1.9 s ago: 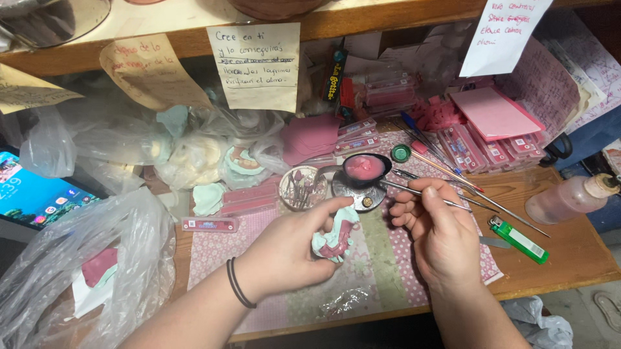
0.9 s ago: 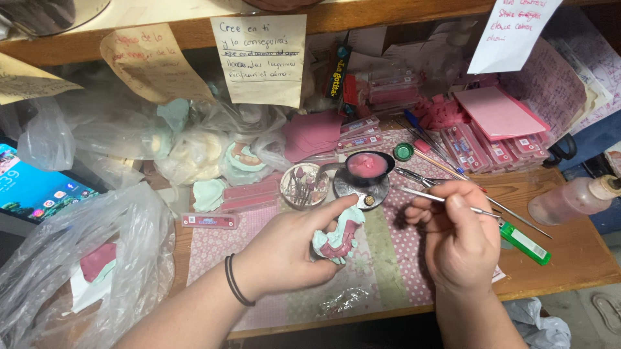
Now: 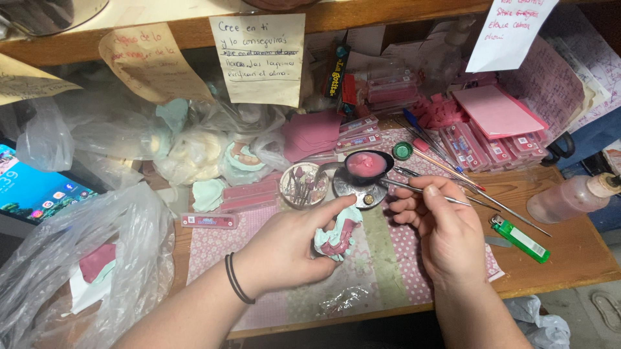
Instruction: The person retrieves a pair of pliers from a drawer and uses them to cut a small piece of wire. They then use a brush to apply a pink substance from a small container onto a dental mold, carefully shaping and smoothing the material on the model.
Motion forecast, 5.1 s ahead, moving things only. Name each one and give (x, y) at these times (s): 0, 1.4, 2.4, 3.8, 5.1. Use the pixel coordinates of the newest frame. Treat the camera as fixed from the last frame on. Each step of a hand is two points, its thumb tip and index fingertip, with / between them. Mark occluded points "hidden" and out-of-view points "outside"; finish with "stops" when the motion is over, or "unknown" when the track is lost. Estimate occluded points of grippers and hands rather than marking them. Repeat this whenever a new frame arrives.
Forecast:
right hand: (426, 187)/(414, 185) (426, 189)/(412, 186) (426, 190)/(413, 186) (442, 188)/(426, 186) (429, 187)/(416, 185)

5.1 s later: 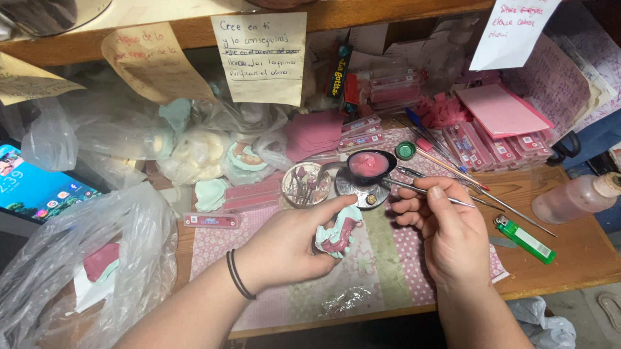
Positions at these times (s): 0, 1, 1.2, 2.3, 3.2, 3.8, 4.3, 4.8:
double-ended metal wax spatula: (429, 193) (428, 193) (432, 198) (432, 192) (441, 211) (406, 226) (436, 193) (433, 191)
right hand: (432, 187)/(419, 185) (430, 187)/(418, 185) (431, 192)/(420, 189) (445, 191)/(430, 187) (445, 208)/(431, 205) (414, 221)/(404, 221) (448, 191)/(438, 188) (448, 186)/(436, 186)

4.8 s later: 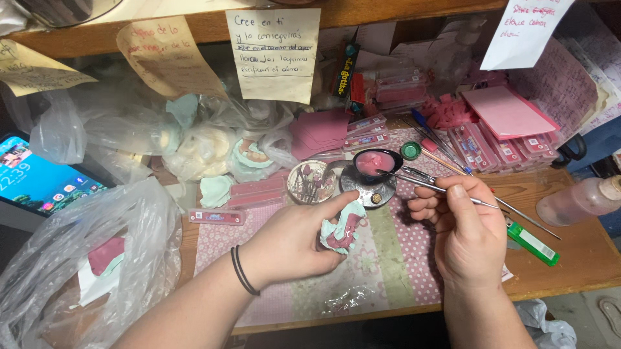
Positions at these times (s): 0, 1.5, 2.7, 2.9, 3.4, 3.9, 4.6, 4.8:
double-ended metal wax spatula: (440, 190) (415, 224) (446, 186) (441, 188) (439, 190) (453, 198) (407, 237) (414, 233)
right hand: (455, 186)/(443, 186) (425, 219)/(417, 218) (462, 184)/(448, 181) (459, 184)/(442, 181) (456, 185)/(441, 185) (462, 195)/(446, 191) (414, 233)/(406, 231) (421, 230)/(411, 227)

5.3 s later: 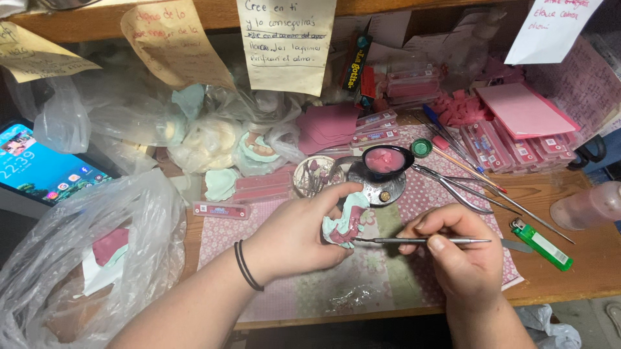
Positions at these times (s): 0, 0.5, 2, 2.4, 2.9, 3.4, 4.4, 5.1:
mint-green dental model with pink wax: (345, 221) (345, 221) (340, 233) (346, 228) (347, 219) stops
double-ended metal wax spatula: (423, 240) (425, 243) (457, 191) (451, 192) (436, 229) (433, 234) (453, 192) (428, 233)
left hand: (343, 254)/(359, 188) (342, 253)/(359, 187) (341, 275)/(365, 200) (329, 267)/(364, 200) (344, 262)/(356, 187) (343, 258)/(353, 184) (345, 258)/(352, 187) (344, 255)/(349, 186)
right hand: (430, 239)/(423, 230) (429, 243)/(425, 235) (474, 188)/(455, 182) (466, 189)/(450, 184) (459, 227)/(440, 225) (444, 236)/(430, 230) (470, 187)/(454, 183) (440, 241)/(425, 231)

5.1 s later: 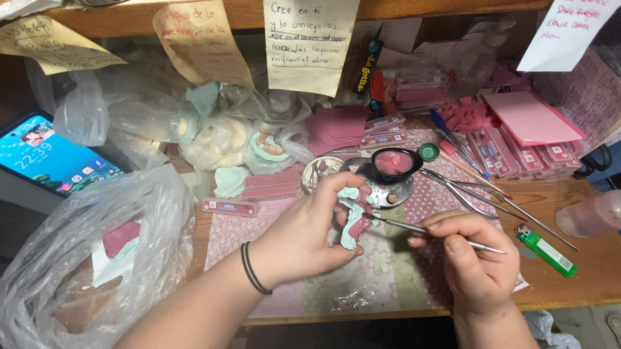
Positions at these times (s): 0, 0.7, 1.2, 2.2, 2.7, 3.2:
double-ended metal wax spatula: (438, 234) (437, 242) (437, 245) (445, 245) (488, 220) (466, 192)
right hand: (450, 242)/(434, 232) (451, 248)/(434, 241) (450, 251)/(434, 243) (459, 251)/(444, 241) (505, 222)/(479, 209) (484, 187)/(467, 184)

